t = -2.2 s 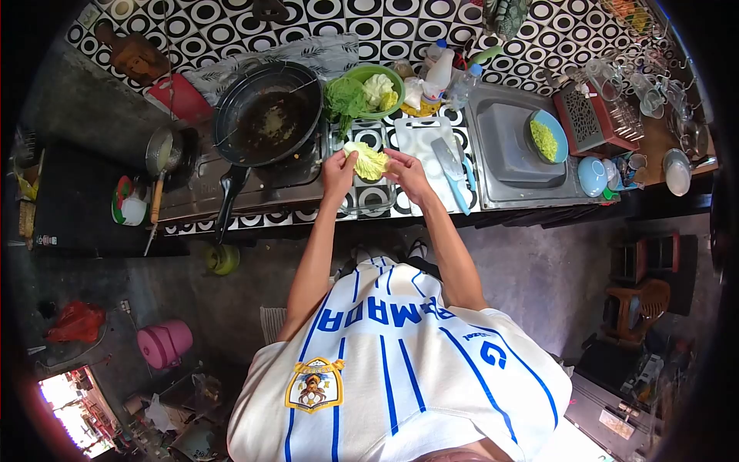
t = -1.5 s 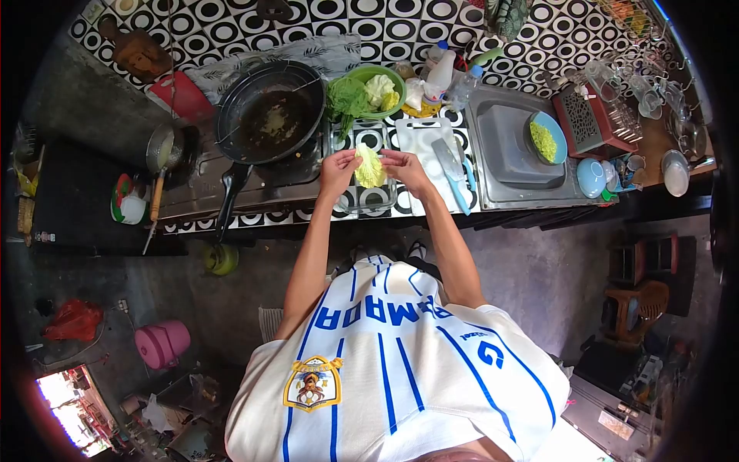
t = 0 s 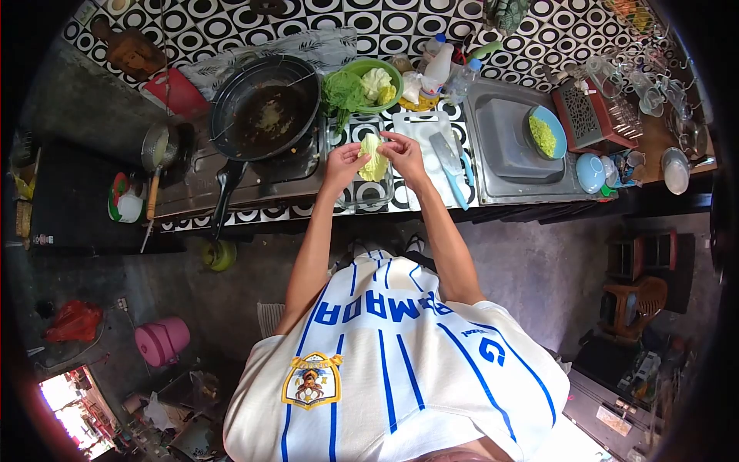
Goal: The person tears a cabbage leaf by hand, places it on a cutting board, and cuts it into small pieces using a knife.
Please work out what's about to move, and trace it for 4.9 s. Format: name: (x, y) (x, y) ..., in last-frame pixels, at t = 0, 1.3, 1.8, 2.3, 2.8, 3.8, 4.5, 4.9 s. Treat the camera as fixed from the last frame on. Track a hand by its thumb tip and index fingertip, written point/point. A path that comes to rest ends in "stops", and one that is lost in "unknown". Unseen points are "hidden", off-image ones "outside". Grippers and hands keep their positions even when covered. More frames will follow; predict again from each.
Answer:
pale green cabbage leaf: (373, 159) (376, 155) (375, 157) (372, 147) (370, 149) (370, 163) (434, 156) (440, 168)
left hand: (371, 156)/(366, 144) (373, 153)/(368, 142) (370, 138)/(372, 133) (371, 147)/(364, 133) (368, 154)/(364, 139) (368, 153)/(365, 152) (425, 159)/(417, 150) (434, 184)/(422, 170)
right hand: (379, 150)/(379, 135) (386, 148)/(390, 137) (382, 148)/(386, 136) (377, 151)/(380, 142) (374, 160)/(378, 141) (374, 149)/(372, 149) (457, 186)/(459, 177) (468, 181)/(470, 172)

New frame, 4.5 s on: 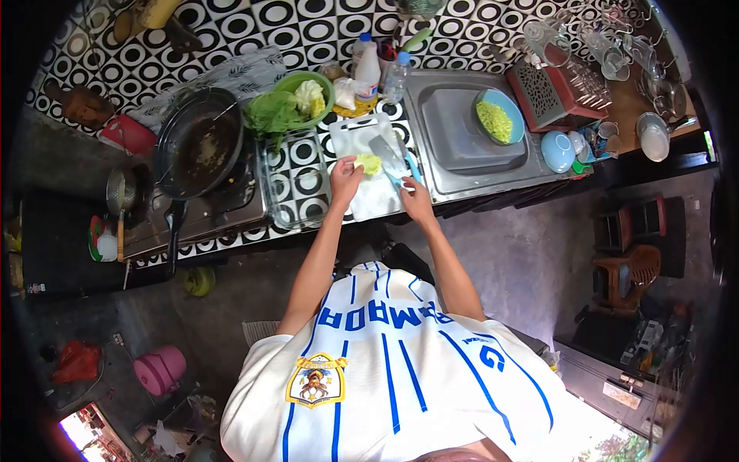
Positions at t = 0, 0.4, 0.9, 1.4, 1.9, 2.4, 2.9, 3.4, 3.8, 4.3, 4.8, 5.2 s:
pale green cabbage leaf: (367, 164) (376, 175) (378, 172) (375, 165) (372, 166) (371, 163) (373, 165) (382, 161) (377, 165) (377, 165) (376, 162) (361, 168)
small knife with blue handle: (411, 163) (412, 158) (408, 155) (384, 188) (376, 184) (373, 179) (372, 184) (380, 173) (364, 172) (388, 173) (396, 182) (390, 187)
pale cabbage stem piece: hidden hidden hidden hidden hidden hidden hidden (361, 173) (319, 156) (310, 160) stops
left hand: (361, 168)/(354, 159) (375, 191)/(361, 179) (366, 192)/(371, 182) (359, 184)/(363, 172) (360, 182)/(364, 173) (360, 179)/(364, 174) (358, 177)/(364, 172) (361, 178)/(351, 161) (328, 158)/(317, 152) (319, 162)/(309, 153) (379, 167)/(376, 158) (357, 173)/(350, 165)
right hand: (400, 190)/(403, 179) (412, 183)/(414, 172) (412, 170)/(417, 155) (389, 191)/(390, 189) (385, 211)/(381, 182) (387, 204)/(377, 176) (391, 210)/(379, 183) (388, 192)/(384, 168) (372, 194)/(369, 170) (390, 186)/(394, 163) (405, 196)/(405, 186) (399, 198)/(398, 189)

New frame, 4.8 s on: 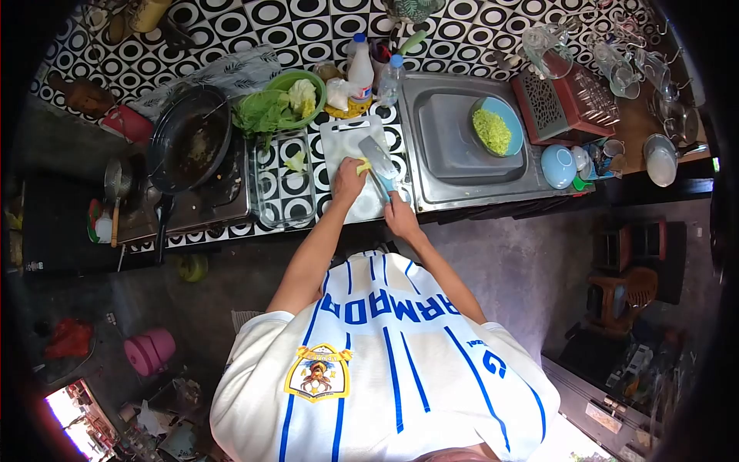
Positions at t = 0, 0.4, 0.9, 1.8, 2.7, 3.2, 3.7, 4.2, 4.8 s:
pale green cabbage leaf: (363, 166) (348, 172) (347, 156) (356, 171) (355, 173) (355, 173) (355, 173) (353, 171) (359, 174)
small knife with blue handle: (382, 188) (375, 192) (384, 192) (379, 165) (367, 181) (365, 181) (362, 179) (361, 177) (366, 185)
left hand: (366, 172)/(363, 162) (344, 176)/(338, 167) (353, 163)/(347, 145) (357, 183)/(357, 177) (357, 182)/(355, 166) (356, 183)/(351, 161) (355, 184)/(351, 167) (358, 186)/(354, 167) (358, 191)/(354, 171)
right hand: (389, 203)/(391, 192) (383, 204)/(384, 195) (390, 205)/(390, 195) (382, 172)/(381, 163) (371, 203)/(371, 182) (372, 207)/(371, 182) (369, 206)/(367, 180) (373, 205)/(365, 177) (379, 212)/(371, 185)

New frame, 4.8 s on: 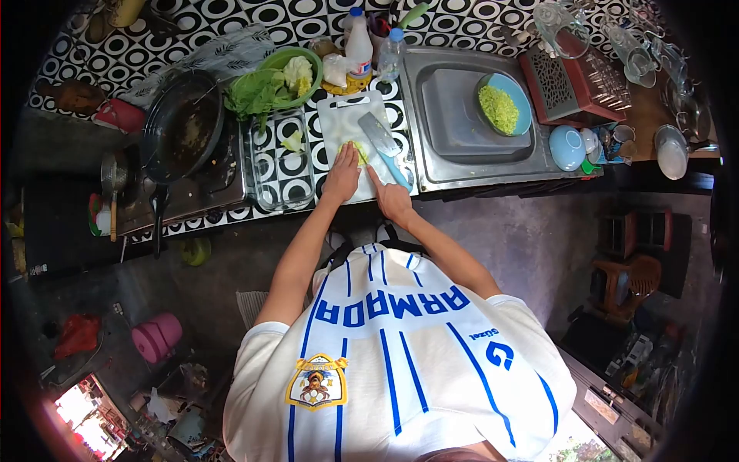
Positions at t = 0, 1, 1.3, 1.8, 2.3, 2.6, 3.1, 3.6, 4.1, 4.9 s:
small knife with blue handle: (366, 164) (361, 155) (359, 153) (363, 149) (357, 157) (356, 154) (354, 153) (366, 171) (358, 158) (357, 157)
right hand: (381, 192)/(371, 164) (374, 183)/(366, 155) (372, 176)/(361, 149) (376, 180)/(368, 149) (369, 183)/(361, 154) (369, 180)/(359, 152) (366, 180)/(359, 150) (382, 198)/(372, 170) (369, 185)/(362, 157) (367, 182)/(359, 155)

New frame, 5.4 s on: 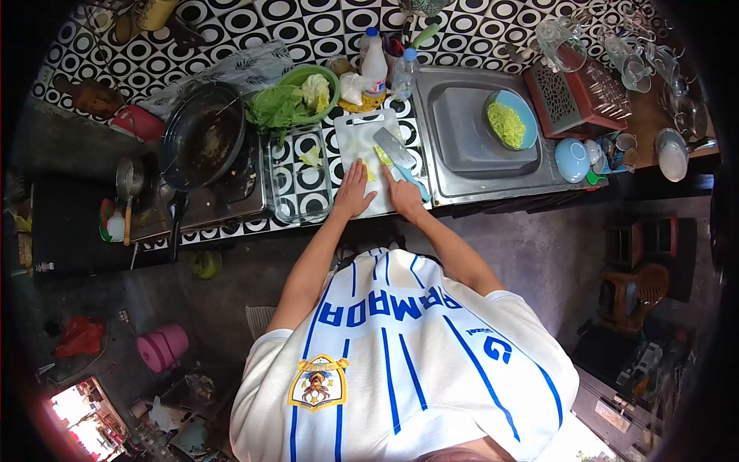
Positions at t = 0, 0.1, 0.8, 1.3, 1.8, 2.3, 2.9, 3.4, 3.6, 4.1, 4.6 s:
small knife with blue handle: (383, 164) (382, 165) (368, 173) (372, 180) (366, 170) (375, 187) (381, 167) (367, 176) (366, 176) (364, 178) (367, 182)
right hand: (393, 189)/(386, 161) (391, 193)/(386, 164) (376, 199)/(372, 173) (386, 209)/(376, 180) (375, 196)/(369, 169) (390, 216)/(380, 188) (392, 193)/(385, 164) (376, 204)/(374, 177) (372, 202)/(370, 176) (376, 205)/(366, 176) (379, 209)/(371, 180)

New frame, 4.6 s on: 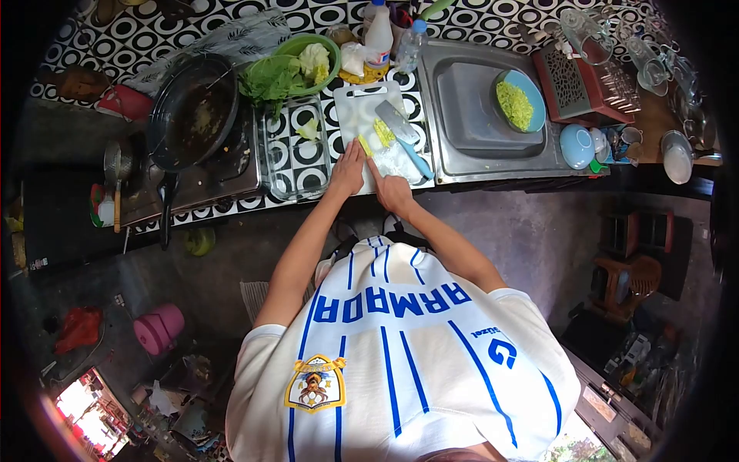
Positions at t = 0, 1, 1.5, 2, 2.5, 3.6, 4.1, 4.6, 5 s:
small knife with blue handle: (368, 157) (373, 166) (390, 150) (404, 155) (396, 137) (378, 156) (396, 151) (401, 157) (401, 155)
left hand: (355, 170)/(359, 146) (362, 169)/(355, 142) (357, 156)/(353, 141) (366, 145)/(360, 129) (374, 138)/(366, 122) (356, 149)/(345, 134) (369, 142)/(376, 132) (365, 140)/(369, 138) (357, 152)/(360, 151)
right hand: (380, 186)/(372, 155) (386, 198)/(379, 168) (398, 183)/(395, 152) (412, 178)/(408, 151) (400, 160)/(401, 136) (390, 172)/(378, 149) (395, 162)/(395, 144) (400, 168)/(403, 151) (400, 166)/(402, 148)

